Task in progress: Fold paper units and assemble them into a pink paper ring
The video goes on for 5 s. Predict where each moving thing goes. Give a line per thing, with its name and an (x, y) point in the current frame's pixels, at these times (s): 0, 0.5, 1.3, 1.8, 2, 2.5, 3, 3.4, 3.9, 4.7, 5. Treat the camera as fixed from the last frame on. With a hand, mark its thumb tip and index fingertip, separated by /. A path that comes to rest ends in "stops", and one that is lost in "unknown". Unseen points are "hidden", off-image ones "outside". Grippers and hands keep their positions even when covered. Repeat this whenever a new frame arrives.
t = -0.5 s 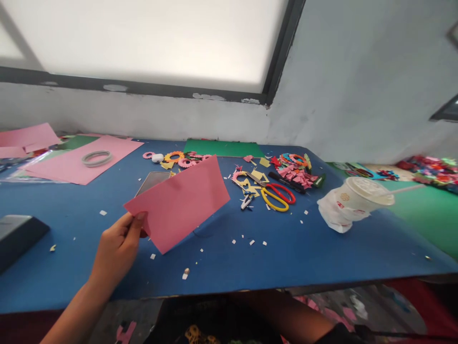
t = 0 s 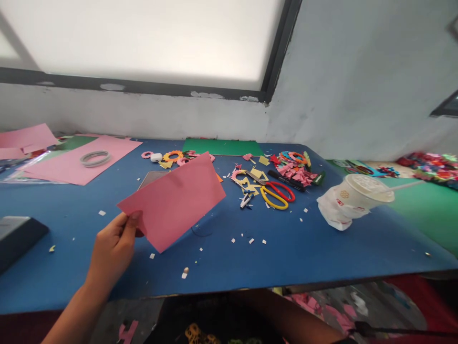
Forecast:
pink paper sheet: (175, 203) (194, 218) (211, 254) (210, 254) (209, 258) (210, 265) (208, 246) (211, 227) (210, 227) (209, 225) (206, 226)
left hand: (141, 214)/(144, 218) (147, 217)/(154, 218) (158, 235)/(170, 239) (160, 234)/(173, 233) (167, 231)/(174, 236) (164, 185)/(145, 171) (200, 232)/(204, 211) (205, 228)/(207, 206) (162, 186)/(141, 171) (211, 237)/(215, 211) (166, 189)/(171, 179)

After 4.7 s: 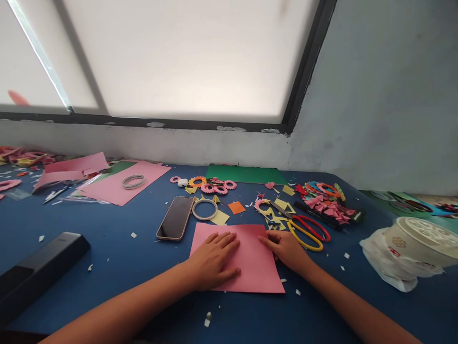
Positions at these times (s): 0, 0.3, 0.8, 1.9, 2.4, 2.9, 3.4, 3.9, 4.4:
pink paper sheet: (236, 258) (232, 258) (232, 260) (233, 265) (237, 261) (239, 266) (237, 267) (235, 267) (233, 263)
left hand: (239, 274)/(242, 243) (195, 214)/(199, 203) (175, 219)/(183, 213) (205, 232)/(216, 224) (237, 279)/(241, 243) (239, 286)/(244, 246) (240, 289)/(243, 248) (223, 242)/(222, 225) (207, 231)/(205, 236)
right hand: (258, 236)/(266, 248) (259, 236)/(270, 249) (260, 237)/(270, 250) (260, 237)/(273, 249) (262, 236)/(272, 248) (262, 238)/(267, 249) (260, 240)/(269, 253) (260, 237)/(262, 248) (264, 234)/(260, 241)

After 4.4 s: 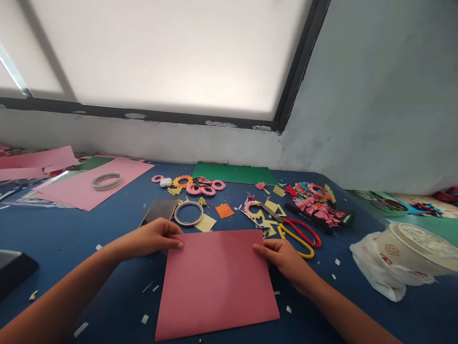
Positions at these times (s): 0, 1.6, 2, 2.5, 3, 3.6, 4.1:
pink paper sheet: (217, 283) (219, 284) (219, 280) (217, 279) (215, 278) (216, 278) (210, 273)
white and blue drawing compass: hidden hidden (262, 241) (262, 241) (262, 241) (260, 241) (262, 225)
left hand: (188, 245)/(186, 250) (202, 295)/(199, 261) (198, 337)/(202, 256) (185, 333)/(200, 255) outside/(199, 255) (249, 341)/(253, 267) (239, 336)/(250, 275)
right hand: (253, 246)/(249, 253) (253, 258)/(245, 243) outside/(204, 336) outside/(241, 337) (285, 333)/outside (267, 241)/(256, 240) (252, 311)/(244, 300)

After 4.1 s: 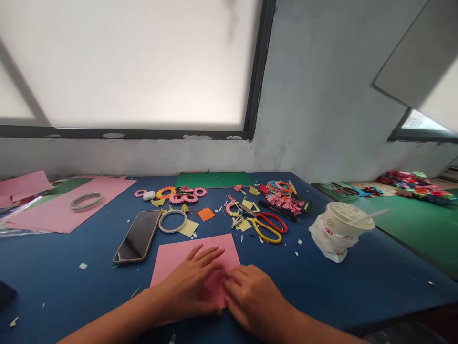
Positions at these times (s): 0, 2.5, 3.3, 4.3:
white and blue drawing compass: (237, 221) (237, 221) (238, 219) (214, 237)
left hand: (219, 316)/(228, 266) (206, 197)/(208, 192) (237, 217)/(235, 213) (215, 232)/(211, 237)
right hand: (229, 294)/(223, 287) (249, 234)/(252, 235) (246, 219)/(243, 221) (221, 237)/(218, 240)

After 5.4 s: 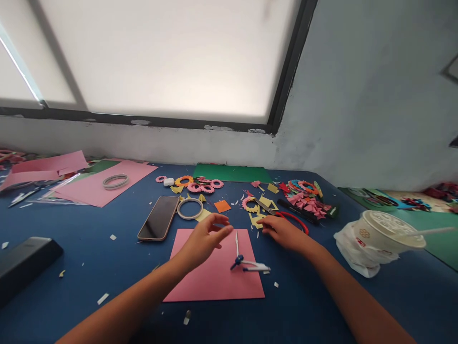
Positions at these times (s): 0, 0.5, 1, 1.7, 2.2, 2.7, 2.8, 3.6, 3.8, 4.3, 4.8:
white and blue drawing compass: (241, 261) (249, 265) (246, 233) (246, 233) (246, 232) (244, 237) (242, 233) (243, 234) (243, 238) (242, 243) (237, 236)
left hand: (233, 226)/(230, 223) (257, 279)/(262, 280) (235, 238)/(244, 234) (237, 238)/(244, 232) (238, 238)/(242, 233) (238, 242)/(242, 236) (236, 238)/(241, 234) (233, 238)/(242, 234) (236, 240)/(245, 238) (235, 244)/(244, 243) (227, 237)/(239, 237)
right hand: (264, 230)/(256, 228) (257, 225)/(256, 226) (256, 234)/(256, 229) (257, 235)/(253, 233) (259, 230)/(248, 232) (248, 240)/(243, 240) (245, 243)/(239, 235) (243, 235)/(251, 253) (247, 238)/(247, 243) (245, 245)/(258, 258) (241, 237)/(251, 254)

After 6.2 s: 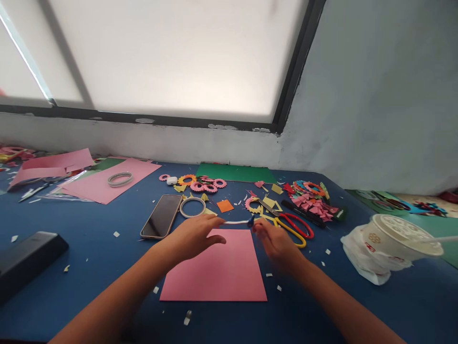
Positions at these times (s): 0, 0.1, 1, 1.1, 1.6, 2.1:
pink paper sheet: (215, 265) (215, 265) (218, 274) (220, 272) (217, 276) (217, 276)
white and blue drawing compass: (243, 222) (250, 212) (254, 219) (254, 218) (257, 220) (251, 224)
left hand: (224, 239)/(228, 231) (218, 242)/(219, 223) (212, 250)/(211, 239) (217, 250)/(215, 240) (228, 205)/(226, 200) (225, 196)/(224, 191)
right hand: (253, 229)/(250, 237) (262, 217)/(261, 225) (257, 224)/(255, 223) (258, 220)/(254, 216) (258, 222)/(250, 214) (263, 235)/(246, 224)

